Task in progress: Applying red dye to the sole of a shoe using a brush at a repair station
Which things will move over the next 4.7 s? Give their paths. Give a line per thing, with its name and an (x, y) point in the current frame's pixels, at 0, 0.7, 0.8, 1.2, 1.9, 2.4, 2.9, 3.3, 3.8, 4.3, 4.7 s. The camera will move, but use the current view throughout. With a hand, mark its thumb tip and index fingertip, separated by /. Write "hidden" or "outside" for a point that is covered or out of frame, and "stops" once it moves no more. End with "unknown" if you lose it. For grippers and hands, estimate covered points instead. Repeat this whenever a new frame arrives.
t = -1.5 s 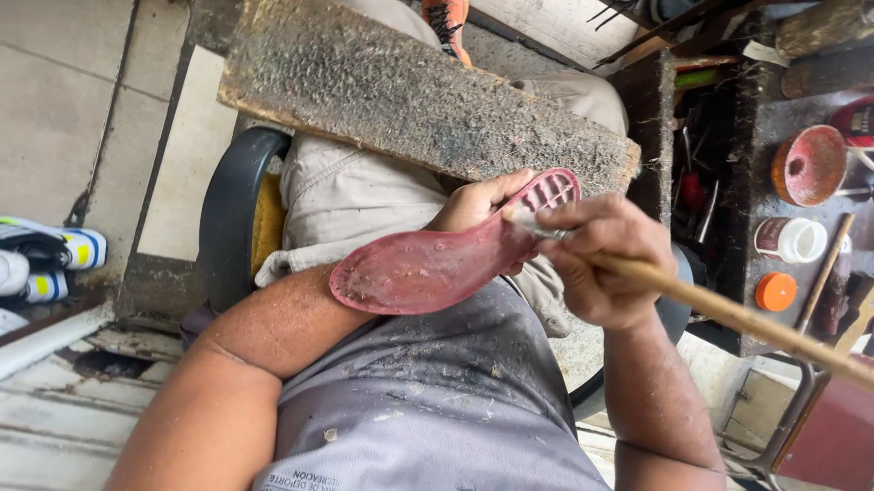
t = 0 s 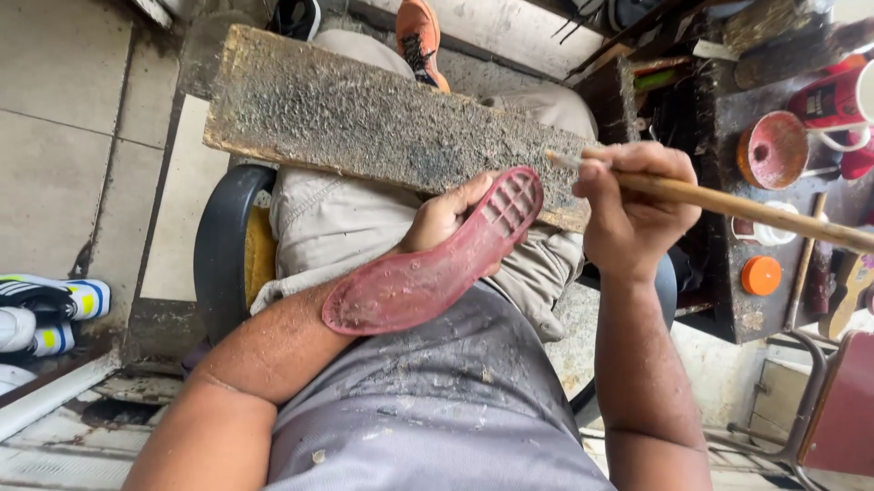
red rubber shoe sole: (445, 270) (446, 266) (449, 263) (439, 267) (455, 252) (464, 253) (464, 266) (458, 261) stops
long wooden-handled brush: (724, 203) (645, 279) (652, 229) (813, 223) outside outside (717, 211) (682, 214) (695, 200) (695, 182) (679, 193)
left hand: (487, 182)/(525, 177) (508, 177)/(531, 187) (501, 185)/(525, 191) (482, 182)/(518, 171) (480, 162)/(522, 189) (493, 166)/(523, 182) (499, 184)/(535, 167) (489, 171)/(515, 157) (489, 176)/(521, 162) stops
right hand: (590, 158)/(623, 167) (489, 252)/(523, 263) (525, 196)/(561, 204) (697, 154)/(715, 174) (817, 224)/(839, 222) outside/(864, 266) (588, 183)/(624, 179) (544, 208)/(578, 210) (562, 178)/(596, 183) (556, 192)/(592, 186) (570, 175)/(604, 179)

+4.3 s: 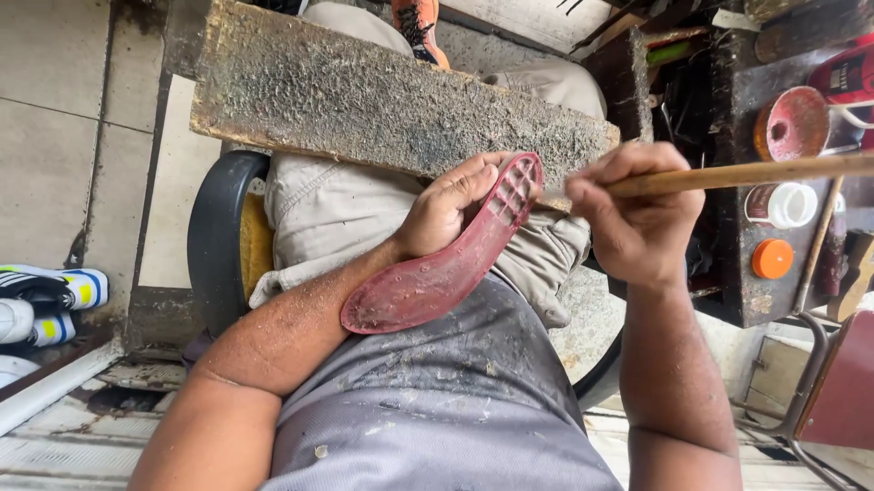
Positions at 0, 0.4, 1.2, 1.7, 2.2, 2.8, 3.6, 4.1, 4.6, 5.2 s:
red rubber shoe sole: (455, 263) (455, 261) (453, 263) (455, 261) (458, 262) (453, 259) (454, 259) (453, 240) (515, 111) (489, 150)
long wooden-handled brush: (717, 176) (699, 187) (712, 186) (706, 165) (693, 205) (728, 195) (694, 204) outside outside outside
left hand: (492, 174)/(525, 156) (492, 168)/(527, 153) (485, 169)/(518, 157) (490, 161)/(520, 146) (489, 166)/(517, 150) (494, 173)/(529, 157) (502, 164)/(529, 147) (486, 153)/(514, 139) (457, 154)/(447, 79) (388, 179)/(410, 168)
right hand: (565, 186)/(604, 179) (580, 166)/(616, 171) (570, 142)/(604, 153) (567, 161)/(606, 161) (555, 194)/(588, 200) (572, 161)/(614, 166) (518, 237)/(548, 235) (761, 208)/(799, 216) (841, 211)/(854, 202) (870, 225)/outside

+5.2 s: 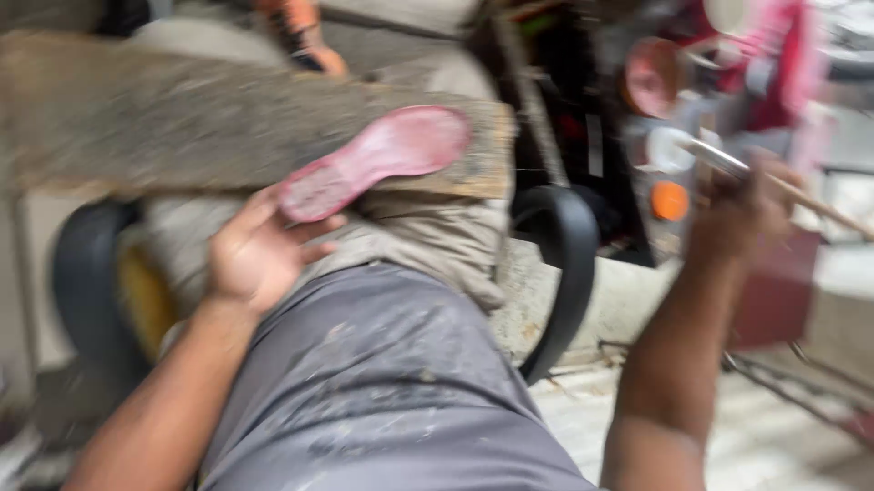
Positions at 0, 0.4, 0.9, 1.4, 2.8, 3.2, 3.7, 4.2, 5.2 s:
long wooden-handled brush: (792, 192) (521, 205) (502, 190) (511, 200) (465, 279) (467, 291) (483, 224) (484, 134) (511, 245)
left hand: (271, 206)/(294, 189) (292, 196)/(331, 199) (306, 206)/(324, 200) (306, 210)/(323, 202) stops
right hand: (733, 158)/(753, 150) (414, 212)/(433, 196) (359, 190)/(378, 187) (369, 177)/(382, 179) (311, 254)/(320, 254) (307, 253)/(319, 263) (335, 207)/(354, 217) (367, 154)/(378, 158) (340, 234)/(354, 228)

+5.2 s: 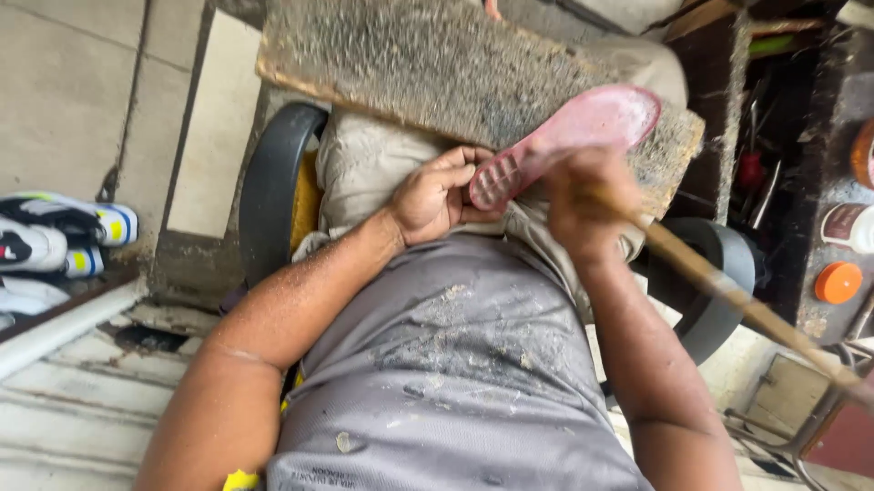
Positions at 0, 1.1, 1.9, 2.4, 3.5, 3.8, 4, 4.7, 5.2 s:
long wooden-handled brush: (696, 266) (705, 241) outside outside (755, 111) (750, 116) (783, 127) (762, 111) (791, 130)
left hand: (471, 169)/(490, 158) (474, 168)/(491, 161) (490, 172)/(514, 181) (498, 147)/(512, 183) (494, 133)/(531, 187) stops
right hand: (508, 197)/(526, 196) (580, 141)/(579, 159) outside outside (574, 128)/(602, 127) (597, 128)/(619, 129) (623, 114)/(646, 120) (610, 128)/(635, 127) (614, 120)/(637, 119)

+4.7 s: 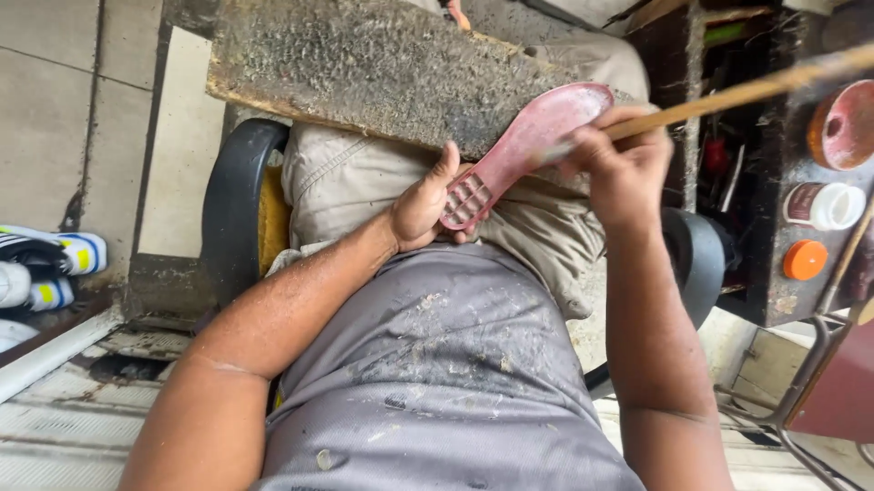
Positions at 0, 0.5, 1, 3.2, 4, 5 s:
red rubber shoe sole: (520, 146) (522, 144) (527, 142) (531, 147) (526, 128) (523, 200)
long wooden-handled brush: (710, 104) (740, 120) (765, 170) (821, 174) outside hidden
left hand: (448, 144)/(498, 188) (449, 143)/(497, 184) (452, 145)/(497, 193) (451, 146)/(496, 188) (491, 158)/(507, 67) (433, 152)/(534, 168)
right hand: (567, 127)/(592, 125) (572, 118)/(594, 116) (600, 111)/(599, 119) (673, 104)/(693, 110) outside unknown

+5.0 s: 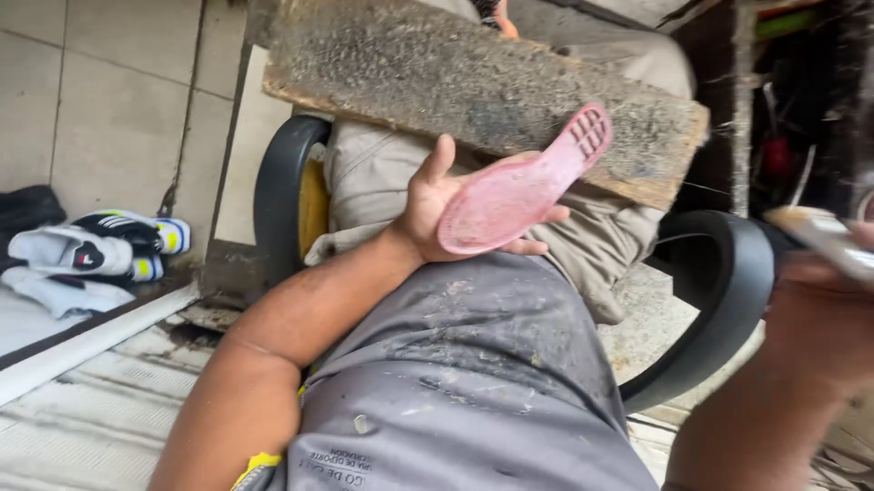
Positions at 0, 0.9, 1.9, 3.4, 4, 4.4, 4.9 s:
red rubber shoe sole: (530, 188) (530, 185) (521, 192) (545, 136) (483, 113) (474, 203) outside
long wooden-handled brush: hidden (669, 277) (679, 214) (619, 392) (647, 80) (629, 119) (629, 119)
left hand: (441, 138)/(546, 158) (440, 145)/(535, 162) (448, 148)/(542, 157) (480, 172)/(555, 91) (406, 182)/(479, 76) (473, 183)/(499, 190) (757, 229)/(749, 236)

